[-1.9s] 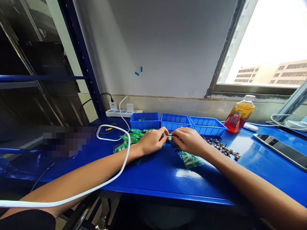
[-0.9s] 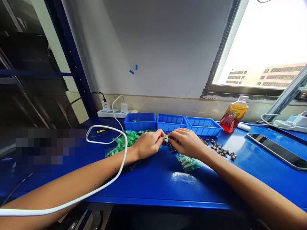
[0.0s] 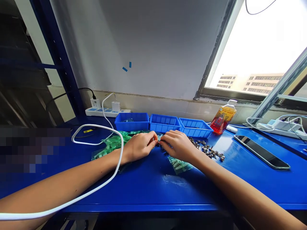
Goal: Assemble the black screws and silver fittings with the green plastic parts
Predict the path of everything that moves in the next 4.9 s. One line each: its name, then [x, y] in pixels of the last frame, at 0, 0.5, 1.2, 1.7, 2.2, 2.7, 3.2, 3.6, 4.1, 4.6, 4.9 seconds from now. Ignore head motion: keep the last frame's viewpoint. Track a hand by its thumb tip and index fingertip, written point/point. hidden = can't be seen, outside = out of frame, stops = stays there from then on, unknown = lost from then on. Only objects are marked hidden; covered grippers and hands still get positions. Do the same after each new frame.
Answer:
left hand: [156, 142]/[156, 143] [156, 141]/[155, 145] [157, 141]/[157, 143] [156, 139]/[157, 144] [157, 141]/[157, 140] [156, 139]/[157, 142] [156, 140]/[157, 142] [155, 140]/[157, 143] [139, 148]/[150, 149] [154, 162]/[151, 162] [152, 154]/[150, 155]

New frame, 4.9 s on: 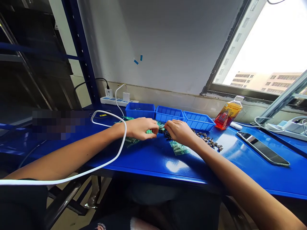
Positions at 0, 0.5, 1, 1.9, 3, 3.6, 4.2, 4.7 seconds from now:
small green plastic part: [164, 127] [163, 128] [163, 128] [163, 127] [173, 115] [163, 126] [165, 127] [168, 126]
left hand: [155, 137]/[153, 138] [162, 140]/[157, 141] [168, 143]/[157, 141] [161, 145]/[158, 146] [166, 126]/[165, 127] [160, 127]/[160, 127] [167, 147]/[160, 136] [172, 168]/[173, 132]
right hand: [164, 126]/[164, 129] [164, 128]/[165, 129] [163, 128]/[165, 129] [163, 129]/[165, 130] [174, 115]/[174, 118] [165, 125]/[164, 127] [166, 127]/[165, 128] [170, 124]/[168, 125]

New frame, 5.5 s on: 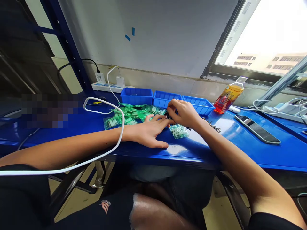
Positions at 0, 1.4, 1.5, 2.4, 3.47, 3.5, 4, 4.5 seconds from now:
small green plastic part: [167, 112] [166, 114] [166, 114] [166, 114] hidden hidden [163, 148] [164, 148]
left hand: [167, 146]/[176, 125] [168, 154]/[178, 139] [169, 152]/[177, 138] [162, 148]/[163, 153] [154, 126]/[153, 129] [155, 127]/[153, 129] stops
right hand: [168, 108]/[167, 110] [167, 110]/[166, 111] [167, 110]/[166, 111] [167, 110]/[165, 111] [167, 149]/[164, 153] [167, 149]/[163, 153] [166, 146]/[162, 150] [166, 146]/[162, 149]

